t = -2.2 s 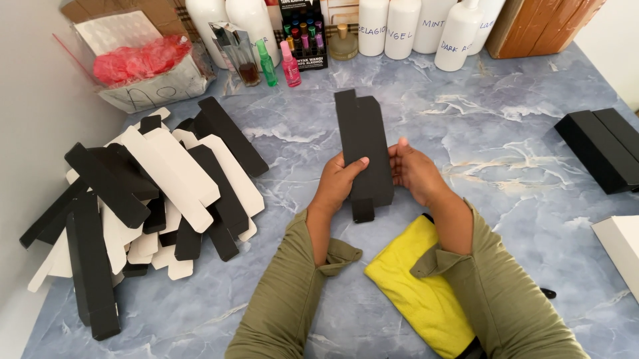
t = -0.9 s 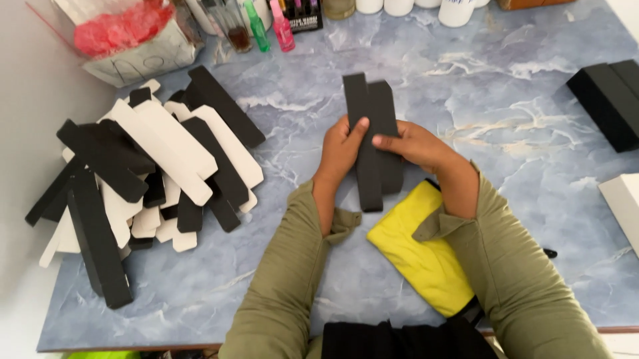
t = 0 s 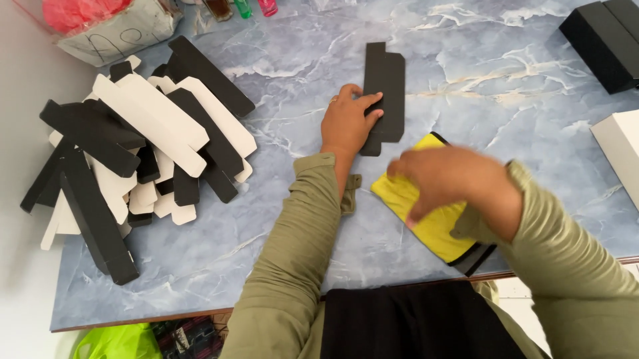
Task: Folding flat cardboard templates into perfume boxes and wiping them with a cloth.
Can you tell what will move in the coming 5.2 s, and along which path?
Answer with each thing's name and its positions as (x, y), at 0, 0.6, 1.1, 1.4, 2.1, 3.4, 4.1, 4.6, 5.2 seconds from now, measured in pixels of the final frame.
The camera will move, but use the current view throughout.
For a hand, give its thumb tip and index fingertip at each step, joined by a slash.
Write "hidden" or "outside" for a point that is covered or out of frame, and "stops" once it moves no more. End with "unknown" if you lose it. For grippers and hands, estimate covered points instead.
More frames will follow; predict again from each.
flat black cardboard box template: (384, 98) (388, 98) (373, 99) (373, 103) (384, 98) (378, 96) (378, 92) (376, 103) (369, 108)
yellow cloth with black trim: (435, 211) (431, 144) (414, 87) (413, 80) (418, 145) (409, 136) (411, 144) (420, 134) (401, 85)
left hand: (379, 113)/(377, 98) (382, 147)/(387, 128) (374, 163)/(386, 140) (378, 163)/(386, 142) (380, 165)/(385, 145) (377, 159)/(380, 153) (392, 149)/(377, 107) (391, 159)/(390, 129) (391, 171)/(389, 146)
right hand: (415, 221)/(392, 177) (398, 130)/(397, 113) (390, 69)/(380, 58) (390, 63)/(382, 54) (386, 136)/(378, 131) (382, 120)/(380, 109) (395, 105)/(395, 101) (419, 91)/(419, 87) (377, 70)/(371, 62)

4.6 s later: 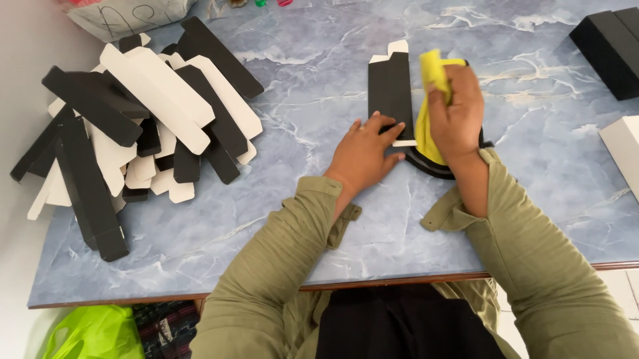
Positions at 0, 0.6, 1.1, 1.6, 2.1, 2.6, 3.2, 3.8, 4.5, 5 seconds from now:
flat black cardboard box template: (390, 98) (382, 104) (382, 104) (396, 101) (385, 81) (387, 72) (370, 49) (373, 68) (372, 78) (367, 81)
yellow cloth with black trim: (441, 120) (422, 87) (421, 92) (457, 174) (417, 200) stops
left hand: (401, 155)/(402, 124) (400, 168)/(400, 143) (403, 163)/(399, 140) (407, 158)/(400, 139) (395, 138)/(393, 110) (398, 143)/(389, 99) (363, 108)/(356, 83) (364, 106)/(357, 83) (373, 114)/(375, 101) (364, 102)/(366, 83)
right hand: (437, 84)/(437, 81) (390, 68)/(385, 61) (386, 79)/(385, 72) (409, 166)/(412, 148) (411, 93)/(426, 82) (400, 97)/(406, 86) (360, 107)/(349, 111) (384, 97)/(383, 63) (387, 98)/(395, 62) (375, 111)/(389, 65)

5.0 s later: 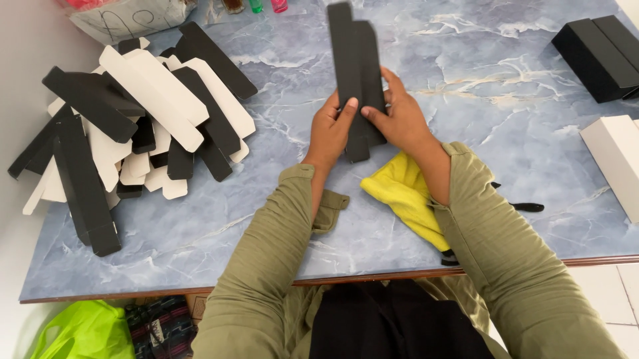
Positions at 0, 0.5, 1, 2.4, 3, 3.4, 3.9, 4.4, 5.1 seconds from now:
flat black cardboard box template: (356, 80) (358, 111) (364, 115) (351, 77) (359, 80) (310, 45) (111, 57) (145, 97) (140, 94)
left hand: (354, 100)/(356, 82) (354, 100)/(353, 99) (372, 117)/(365, 107) (358, 110)/(369, 106) (362, 113)/(351, 84) (310, 98)/(283, 53) (125, 82)/(63, 54) (162, 117)/(139, 104) (147, 101)/(120, 89)
right hand: (364, 109)/(378, 66) (374, 101)/(373, 95) (383, 89)/(383, 92) (363, 105)/(359, 79) (373, 102)/(372, 67) (324, 95)/(331, 43) (140, 82)/(115, 29) (175, 111)/(166, 97) (178, 97)/(164, 71)

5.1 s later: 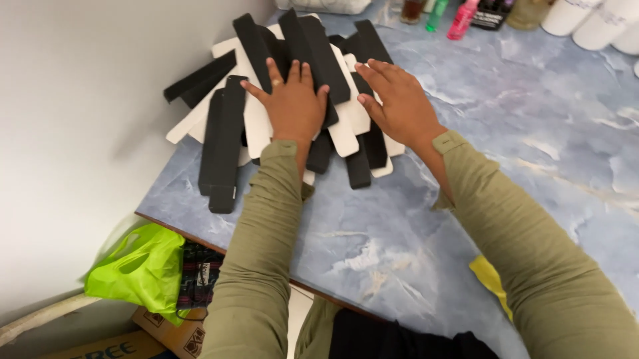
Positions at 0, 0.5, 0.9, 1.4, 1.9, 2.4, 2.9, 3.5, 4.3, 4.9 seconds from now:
folded white perfume box: hidden hidden hidden hidden outside outside outside outside outside (601, 172)
left hand: (326, 86)/(304, 64) (465, 139)/(462, 102) (545, 194)/(549, 167) (538, 202)/(544, 177) (542, 205)/(551, 179) (595, 207)/(607, 181) outside outside outside (590, 148)/(565, 120)
right hand: (361, 97)/(359, 67) (494, 164)/(497, 134) (527, 202)/(532, 179) (528, 208)/(533, 183) (531, 209)/(536, 187) (604, 213)/(610, 196) outside outside outside (575, 193)/(618, 161)

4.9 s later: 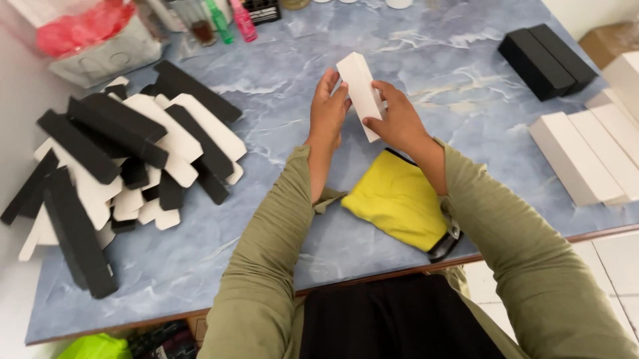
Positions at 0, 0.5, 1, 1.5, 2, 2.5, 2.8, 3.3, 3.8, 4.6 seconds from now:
folded white perfume box: (361, 96) (336, 87) (328, 72) (320, 71) (330, 78) (334, 79) (333, 82) (333, 82) (330, 82) (322, 69)
left hand: (345, 84)/(328, 70) (336, 110)/(321, 85) (335, 113)/(325, 87) (330, 109)/(320, 89) (326, 107)/(322, 92) (332, 109)/(334, 97) (326, 102)/(340, 101) (328, 105)/(341, 104) (329, 106)/(340, 103) (331, 104)/(327, 88)
right hand: (364, 118)/(374, 81) (338, 108)/(352, 78) (357, 92)/(382, 63) (333, 111)/(338, 82) (339, 106)/(340, 86) (342, 103)/(348, 79) (334, 114)/(347, 80) (343, 105)/(347, 84) (337, 109)/(344, 83) (338, 110)/(344, 81)

